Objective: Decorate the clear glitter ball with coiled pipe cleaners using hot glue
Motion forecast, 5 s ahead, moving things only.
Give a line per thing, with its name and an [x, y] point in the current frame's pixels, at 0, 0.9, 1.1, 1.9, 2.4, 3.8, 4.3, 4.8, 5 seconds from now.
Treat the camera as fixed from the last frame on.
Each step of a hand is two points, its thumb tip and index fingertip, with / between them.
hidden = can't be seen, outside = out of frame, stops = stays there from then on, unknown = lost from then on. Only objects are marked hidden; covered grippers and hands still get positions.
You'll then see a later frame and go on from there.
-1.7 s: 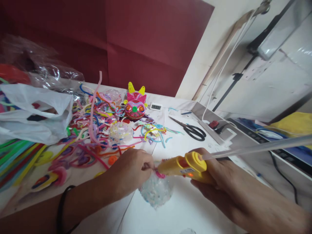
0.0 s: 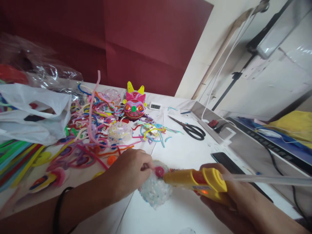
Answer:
yellow hot glue gun: [200, 181] [208, 174] [204, 173] [219, 174] stops
left hand: [145, 169]/[152, 174] [145, 169]/[152, 174] [144, 170]/[151, 176] [143, 173]/[147, 178] [146, 174]/[151, 177] [149, 173]/[150, 183] [151, 171]/[151, 183] stops
right hand: [216, 203]/[207, 168] [203, 179]/[205, 182] [203, 176]/[204, 173] [173, 202]/[163, 185] [143, 199]/[141, 211] [177, 197]/[171, 198] [180, 188]/[177, 194] [179, 180]/[174, 184] [179, 181]/[174, 185]

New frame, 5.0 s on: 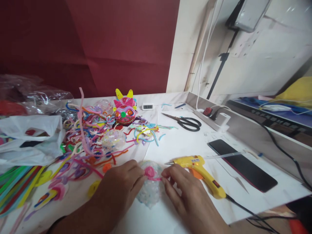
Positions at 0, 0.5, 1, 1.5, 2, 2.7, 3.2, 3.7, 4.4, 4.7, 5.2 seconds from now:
left hand: [141, 173]/[142, 183] [141, 173]/[143, 184] [141, 174]/[142, 184] [141, 172]/[141, 180] [148, 172]/[149, 180] [147, 172]/[148, 183] [140, 184]/[155, 187] [142, 184]/[159, 183] [145, 185]/[157, 179] [146, 183]/[156, 179] [144, 186]/[155, 179]
right hand: [167, 179]/[163, 183] [159, 173]/[157, 179] [156, 171]/[158, 179] [155, 170]/[153, 179] [155, 170]/[156, 179] [156, 169]/[157, 178] [156, 168]/[157, 178] [156, 168]/[154, 176] [157, 168]/[152, 177] [156, 167]/[154, 175] [208, 179]/[197, 170]

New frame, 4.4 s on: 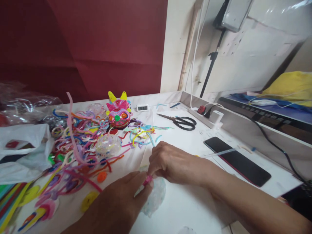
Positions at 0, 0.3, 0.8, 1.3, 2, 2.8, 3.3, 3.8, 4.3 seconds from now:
yellow hot glue gun: [197, 167] [197, 167] [197, 167] [194, 166] [197, 162] [182, 167] [180, 165] [179, 164] [173, 160]
right hand: [155, 173]/[150, 183] [153, 172]/[152, 181] [207, 180]/[196, 170] [203, 180]/[205, 180] [200, 174]/[192, 162] [192, 184]/[182, 164] [190, 182]/[180, 162] [192, 181]/[183, 171] [184, 175]/[177, 165]

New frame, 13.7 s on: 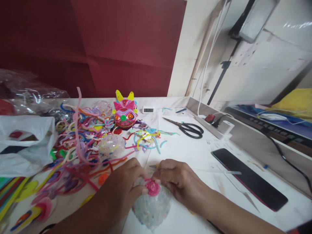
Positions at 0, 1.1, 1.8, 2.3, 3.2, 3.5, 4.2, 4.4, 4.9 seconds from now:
left hand: [138, 186]/[146, 183] [140, 183]/[145, 198] [140, 183]/[145, 197] [141, 184]/[144, 200] [141, 187]/[142, 201] stops
right hand: [157, 178]/[152, 191] [163, 182]/[157, 188] [161, 203]/[152, 186] [163, 200]/[153, 189] [159, 197]/[151, 192] [160, 199]/[151, 191] [158, 205]/[150, 192] [160, 205]/[153, 193] [163, 206]/[155, 192]

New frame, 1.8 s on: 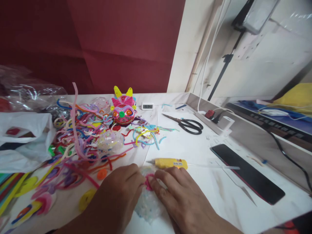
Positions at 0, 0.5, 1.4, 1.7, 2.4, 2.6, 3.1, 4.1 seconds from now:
right hand: [158, 198]/[150, 182] [160, 195]/[150, 184] [156, 192]/[149, 187] [157, 194]/[149, 186] [156, 200]/[147, 187] [157, 199]/[150, 188] [160, 200]/[152, 187] [165, 192]/[151, 180]

